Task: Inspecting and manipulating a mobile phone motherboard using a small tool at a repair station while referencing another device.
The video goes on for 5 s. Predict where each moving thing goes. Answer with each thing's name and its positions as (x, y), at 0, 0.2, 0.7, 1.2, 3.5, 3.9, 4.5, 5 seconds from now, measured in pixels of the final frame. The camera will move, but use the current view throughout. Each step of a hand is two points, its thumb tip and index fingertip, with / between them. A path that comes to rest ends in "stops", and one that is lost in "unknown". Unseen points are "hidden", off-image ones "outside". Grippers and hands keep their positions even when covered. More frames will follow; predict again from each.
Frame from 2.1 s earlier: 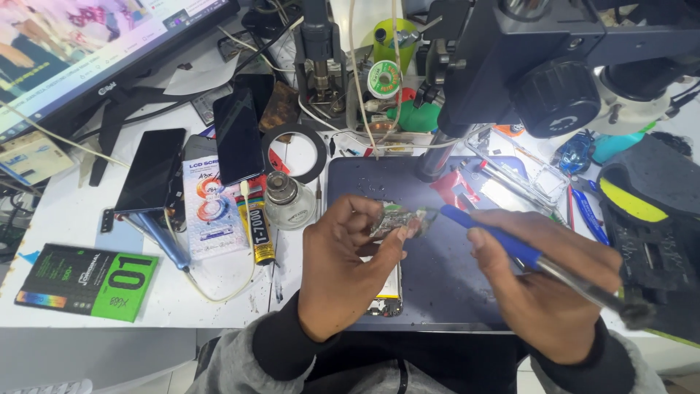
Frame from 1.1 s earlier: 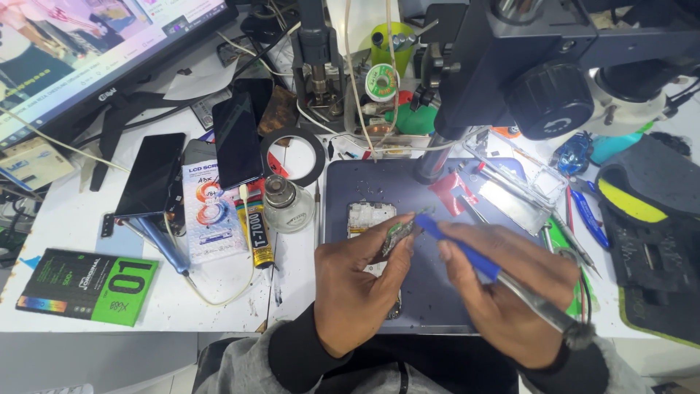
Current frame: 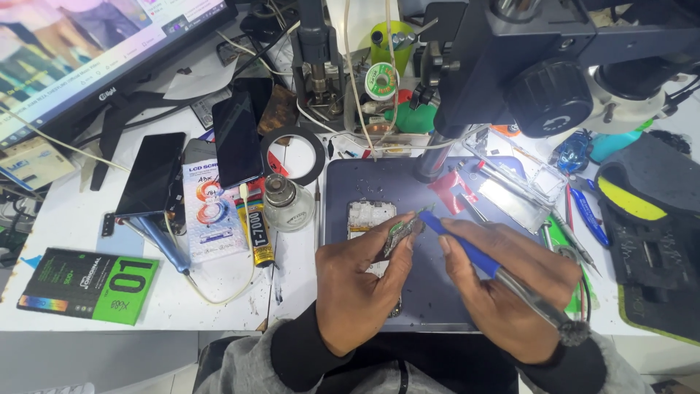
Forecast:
small phone motherboard: (400, 234) (400, 233) (403, 231) (391, 219) hidden (393, 207) (396, 215) (397, 216)
blue-handled cleaning brush: (495, 270) (495, 269) (503, 260) (494, 269) hidden (502, 235) (468, 285) (485, 270)
left hand: (407, 240)/(411, 215) (406, 241)/(408, 214) (407, 241)/(411, 216) (401, 223)/(400, 208) (401, 215)/(394, 167) (398, 215)/(386, 198) (396, 225)/(401, 198) (398, 231)/(402, 200)

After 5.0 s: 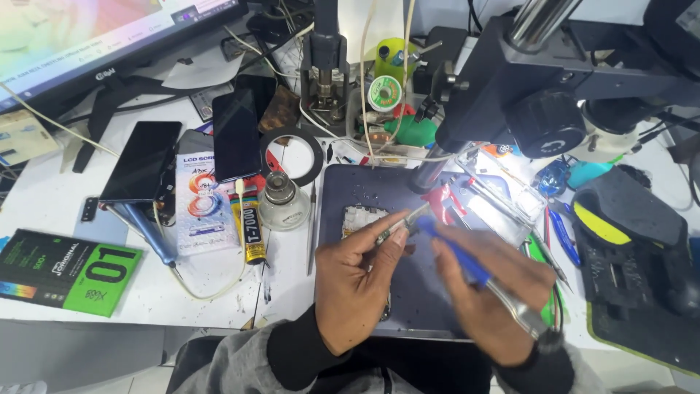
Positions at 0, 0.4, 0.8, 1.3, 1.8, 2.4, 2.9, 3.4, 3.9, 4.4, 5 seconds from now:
small phone motherboard: (402, 223) (402, 222) (403, 224) (408, 225) (406, 225) (399, 218) (403, 223) (403, 222) (413, 229) (394, 269) (350, 365)
blue-handled cleaning brush: (485, 279) (472, 287) (466, 296) (482, 287) (483, 283) (492, 278) (495, 290) (493, 278) (493, 286) (369, 187) (323, 152)
left hand: (405, 237)/(408, 209) (401, 233)/(403, 208) (401, 235)/(405, 208) (407, 242)/(411, 213) (405, 239)/(409, 213) (395, 231)/(399, 203) (400, 233)/(402, 207) (404, 239)/(405, 211) (409, 242)/(413, 215) outside/(407, 345) (325, 360)/(372, 313)
right hand: (432, 241)/(434, 226) (426, 248)/(428, 231) (421, 258)/(426, 235) (432, 248)/(435, 233) (434, 246)/(437, 232) (442, 238)/(443, 229) (445, 241)/(443, 228) (439, 248)/(438, 231) (445, 242)/(443, 231) (327, 196)/(330, 187) (290, 173)/(297, 169)

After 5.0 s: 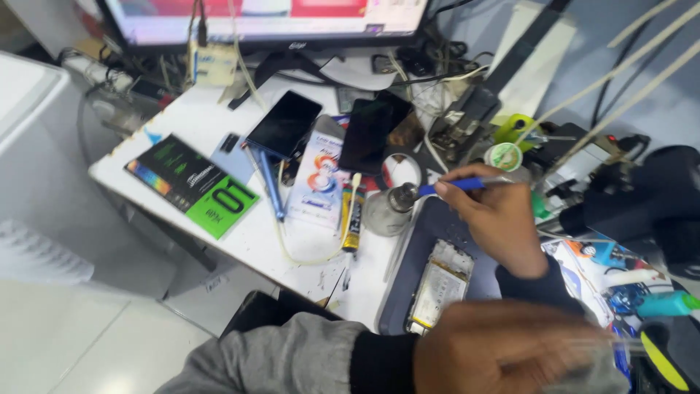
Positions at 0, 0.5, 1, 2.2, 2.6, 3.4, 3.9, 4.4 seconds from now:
small phone motherboard: (585, 361) (521, 240) (551, 280) (561, 282) (561, 283) (569, 289) (565, 289) (570, 297)
blue-handled cleaning brush: (481, 183) (660, 323) (678, 320) (644, 362) (647, 365) (645, 372) (637, 373) (657, 376)
left hand: (579, 347)/(603, 329) (523, 247)/(515, 232) (558, 286)/(546, 267) (564, 294)/(559, 273) (561, 298)/(558, 273) (565, 300)/(565, 279) (564, 300)/(564, 282) (572, 308)/(570, 287)
right hand: (442, 187)/(446, 186) (618, 302)/(606, 315) (640, 306)/(624, 313) (601, 318)/(599, 310) (607, 317)/(602, 312) (607, 321)/(605, 318) (595, 327)/(596, 319) (616, 324)/(610, 318)

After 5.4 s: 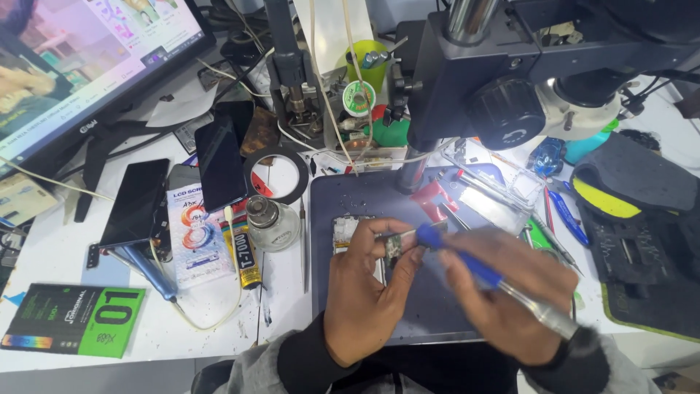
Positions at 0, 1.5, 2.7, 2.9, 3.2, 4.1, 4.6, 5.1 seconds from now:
small phone motherboard: (402, 242) (405, 243) (403, 222) (401, 223) (408, 228) (425, 242) (408, 245) (403, 253)
blue-handled cleaning brush: (498, 281) (466, 285) (505, 265) (502, 264) (472, 306) (534, 226) (534, 289) (497, 319)
left hand: (419, 250)/(410, 232) (393, 241)/(391, 246) (388, 239)/(411, 207) (385, 240)/(409, 208) (386, 238)/(412, 210) (443, 271)/(418, 220) (414, 252)/(398, 224) (409, 254)/(397, 230)
right hand: (440, 256)/(440, 245) (442, 249)/(430, 236) (441, 258)/(437, 232) (438, 260)/(432, 235) (430, 263)/(426, 245) (458, 235)/(458, 204) (464, 259)/(458, 241) (440, 283)/(432, 259)

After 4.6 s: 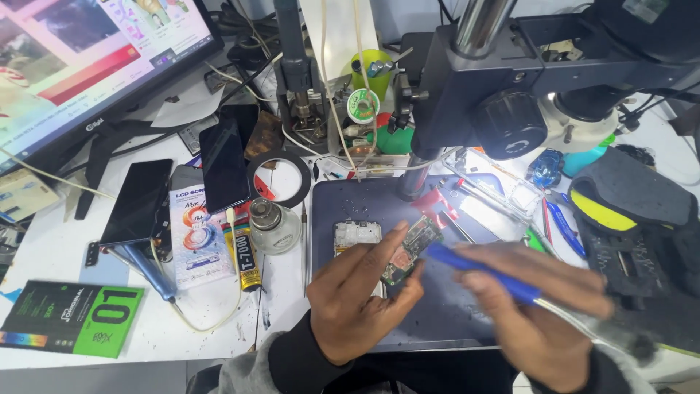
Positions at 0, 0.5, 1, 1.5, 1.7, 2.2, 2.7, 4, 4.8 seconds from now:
small phone motherboard: (409, 251) (404, 258) (405, 262) (405, 265) (401, 263) (414, 264) (413, 267) (400, 266) (400, 265)
blue-handled cleaning brush: (533, 295) (496, 324) (509, 314) (516, 295) (511, 294) (492, 336) (509, 318) (509, 313) (506, 307)
left hand: (414, 257)/(400, 230) (410, 260)/(399, 235) (412, 265)/(404, 237) (418, 269)/(415, 235) (418, 269)/(416, 234) (416, 275)/(418, 238) (420, 273)/(423, 247) (410, 266)/(417, 237) (408, 272)/(420, 240)
right hand: (464, 265)/(458, 247) (441, 288)/(433, 264) (451, 274)/(441, 258) (451, 272)/(443, 259) (453, 272)/(441, 261) (431, 295)/(427, 270) (443, 282)/(441, 269) (433, 277)/(432, 262) (442, 278)/(435, 266)

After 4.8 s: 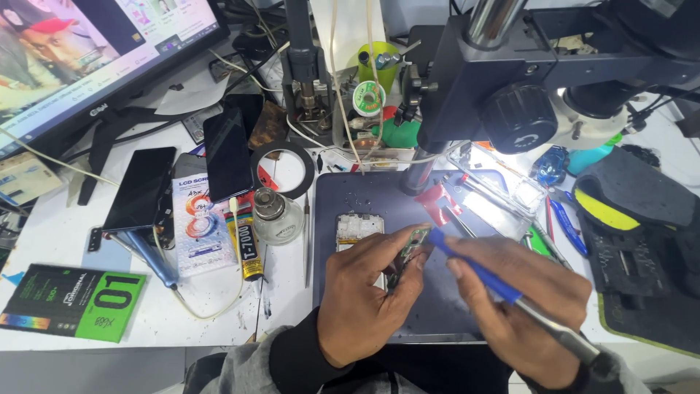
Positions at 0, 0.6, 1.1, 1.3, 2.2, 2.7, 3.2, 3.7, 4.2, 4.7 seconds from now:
small phone motherboard: (408, 254) (411, 255) (409, 254) (409, 254) (420, 256) (406, 235) (411, 211) stops
blue-handled cleaning brush: (515, 297) (513, 304) (507, 305) (511, 298) (545, 288) (542, 263) (503, 225) (488, 240) (467, 247) (475, 239)
left hand: (416, 261)/(429, 229) (418, 260)/(424, 228) (421, 259)/(422, 229) (418, 258)/(423, 230) (426, 260)/(432, 238) (417, 234)/(401, 216) (412, 209)/(414, 193) (405, 214)/(410, 193) (404, 220)/(415, 197) (404, 219)/(415, 196)
right hand: (451, 267)/(444, 255) (452, 272)/(446, 249) (450, 266)/(446, 249) (454, 259)/(450, 247) (477, 244)/(476, 236) (477, 238)/(471, 224) (452, 216)/(451, 208) (441, 222)/(440, 213) (425, 225)/(425, 215) (425, 226)/(426, 219)

